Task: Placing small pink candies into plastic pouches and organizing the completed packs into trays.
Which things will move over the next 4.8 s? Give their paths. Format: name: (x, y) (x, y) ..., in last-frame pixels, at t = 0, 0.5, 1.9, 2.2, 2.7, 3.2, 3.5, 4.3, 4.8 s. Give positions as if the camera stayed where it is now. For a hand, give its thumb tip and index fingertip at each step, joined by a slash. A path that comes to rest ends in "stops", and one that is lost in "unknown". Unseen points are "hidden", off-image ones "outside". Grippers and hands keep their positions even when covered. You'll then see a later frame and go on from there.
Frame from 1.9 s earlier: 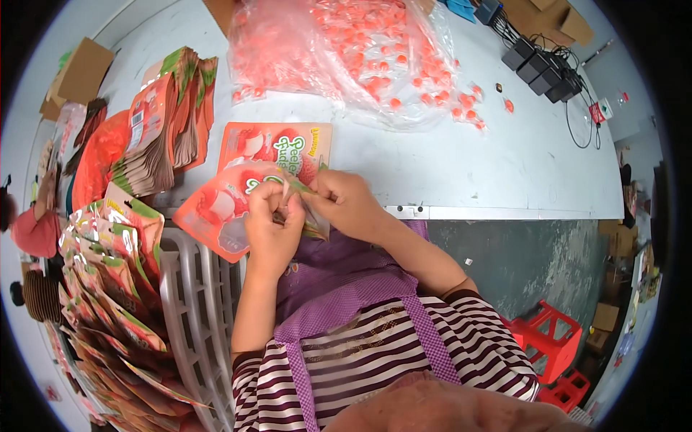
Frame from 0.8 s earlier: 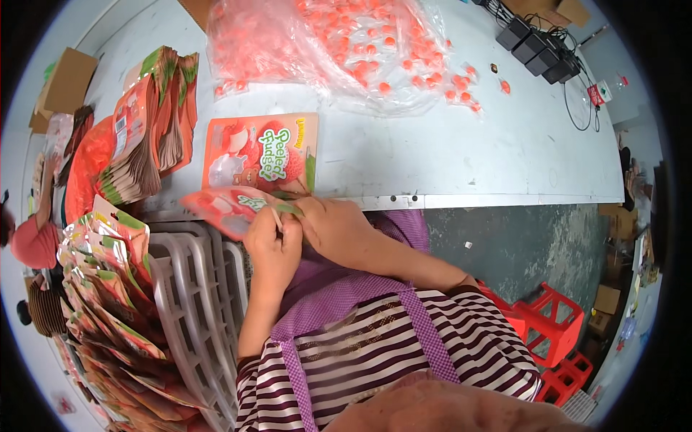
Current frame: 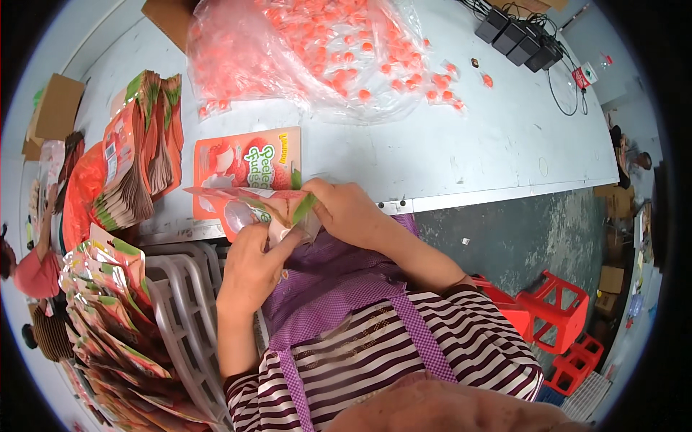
pink printed candy pouch: (257, 210) (258, 184) (261, 187) (263, 186) (256, 190) (253, 188) stops
bunch of wrapped pink candies: hidden hidden (412, 147) (415, 150) (347, 169) (349, 173) (349, 173) (349, 173) (319, 164)
left hand: (281, 253)/(289, 236) (295, 207)/(282, 208) (297, 197)/(287, 197) (297, 196)/(287, 198) (273, 191)/(267, 187) (280, 189)/(271, 183) (280, 190)/(271, 186) (284, 190)/(277, 188) (277, 188)/(269, 183)
right hand: (312, 204)/(306, 189) (333, 150)/(331, 138) (423, 142)/(428, 120) (387, 178)/(397, 142) (340, 187)/(340, 161) (427, 151)/(436, 134) (443, 146)/(450, 130) (420, 158)/(426, 141) (324, 156)/(324, 136)

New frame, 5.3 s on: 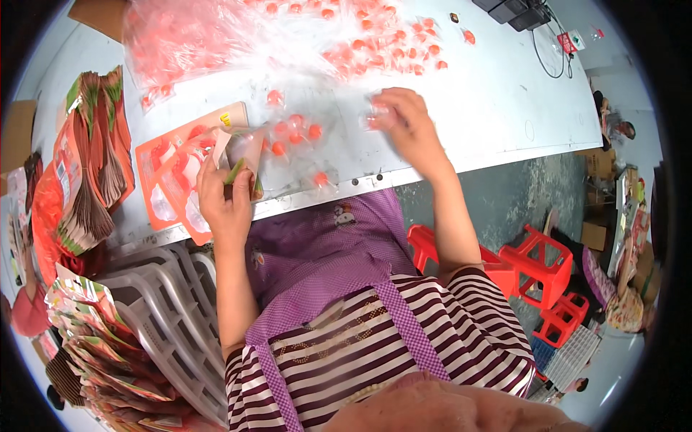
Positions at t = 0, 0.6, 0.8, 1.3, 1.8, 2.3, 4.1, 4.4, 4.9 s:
right hand: (381, 113)/(378, 96) (371, 86)/(357, 70) (374, 89)/(363, 74) (359, 124)/(354, 100) (357, 133)/(357, 110) (313, 147)/(313, 113) (424, 92)/(419, 87) (409, 115)/(407, 103) (379, 110)/(377, 95)

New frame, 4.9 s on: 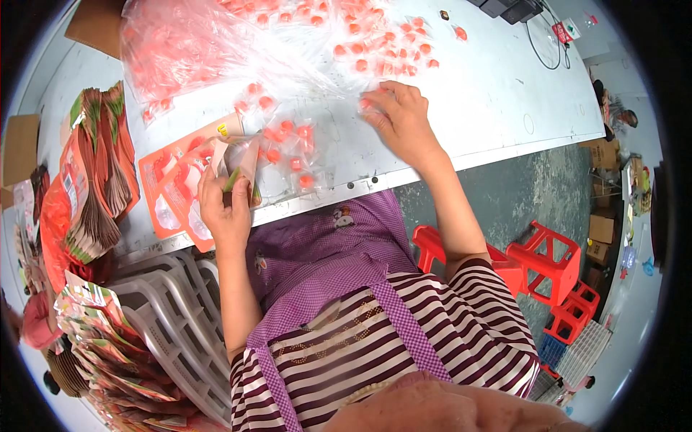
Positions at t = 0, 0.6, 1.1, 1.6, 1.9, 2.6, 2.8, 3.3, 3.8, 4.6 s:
pink printed candy pouch: (205, 187) (206, 188) (206, 187) (206, 187) (206, 187) (210, 174) (223, 194) (231, 181) (229, 177) (230, 183)
bunch of wrapped pink candies: (290, 143) (290, 143) (290, 143) (290, 143) (291, 146) (282, 146) (283, 143) (280, 128) (284, 126) (279, 154)
left hand: (238, 180)/(226, 177) (240, 180)/(230, 181) (241, 179)/(229, 180) (241, 179)/(229, 180) (241, 178)/(230, 179) (226, 183)/(213, 186) (237, 183)/(224, 177) (271, 178)/(262, 172) (277, 170)/(270, 163) (280, 182)/(274, 177)
right hand: (373, 113)/(370, 98) (368, 78)/(365, 63) (371, 88)/(357, 75) (368, 138)/(356, 107) (321, 191)/(306, 129) (291, 164)/(292, 149) (291, 155)/(291, 143) (276, 100)/(272, 110) (277, 117)/(276, 116) (259, 129)/(255, 124)

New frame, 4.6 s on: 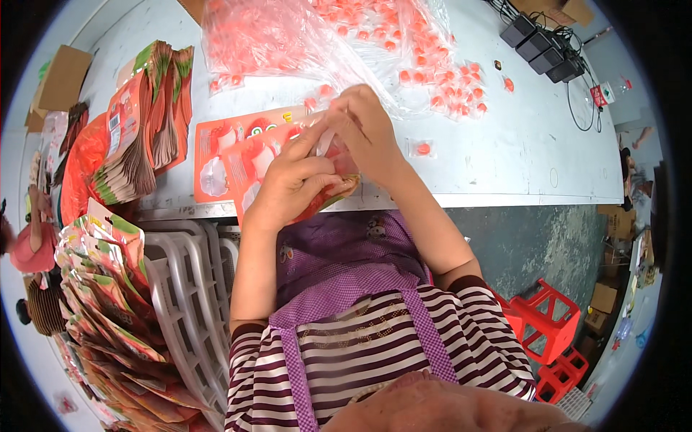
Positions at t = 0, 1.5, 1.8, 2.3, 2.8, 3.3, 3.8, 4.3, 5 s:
pink printed candy pouch: (287, 167) (248, 145) (243, 148) (255, 143) (261, 140) (264, 140) (291, 135) (287, 144) (289, 152)
small bunch of wrapped pink candies: (319, 97) (323, 129) (325, 136) (326, 141) (332, 135) (337, 149) (337, 144) (377, 113) (346, 118)
left hand: (333, 179)/(330, 173) (226, 160)/(222, 160) (221, 166)/(216, 166) (240, 161)/(232, 160) (247, 162)/(237, 161) (252, 164)/(238, 163) (291, 146)/(292, 149) (302, 151)/(304, 148) (318, 150)/(320, 146)
right hand: (329, 126)/(326, 121) (311, 147)/(314, 100) (310, 155)/(307, 117) (318, 181)/(308, 139) (312, 176)/(296, 146) (329, 182)/(309, 143) (329, 167)/(325, 142) (351, 118)/(358, 110) (337, 116)/(337, 95)

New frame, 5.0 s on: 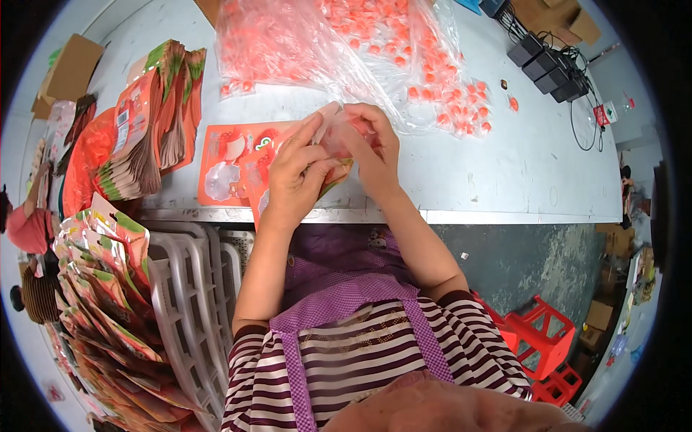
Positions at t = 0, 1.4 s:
pink printed candy pouch: (297, 162) (302, 186)
left hand: (326, 162)/(327, 158) (291, 206)/(289, 200)
right hand: (346, 130)/(347, 109) (321, 229)/(325, 201)

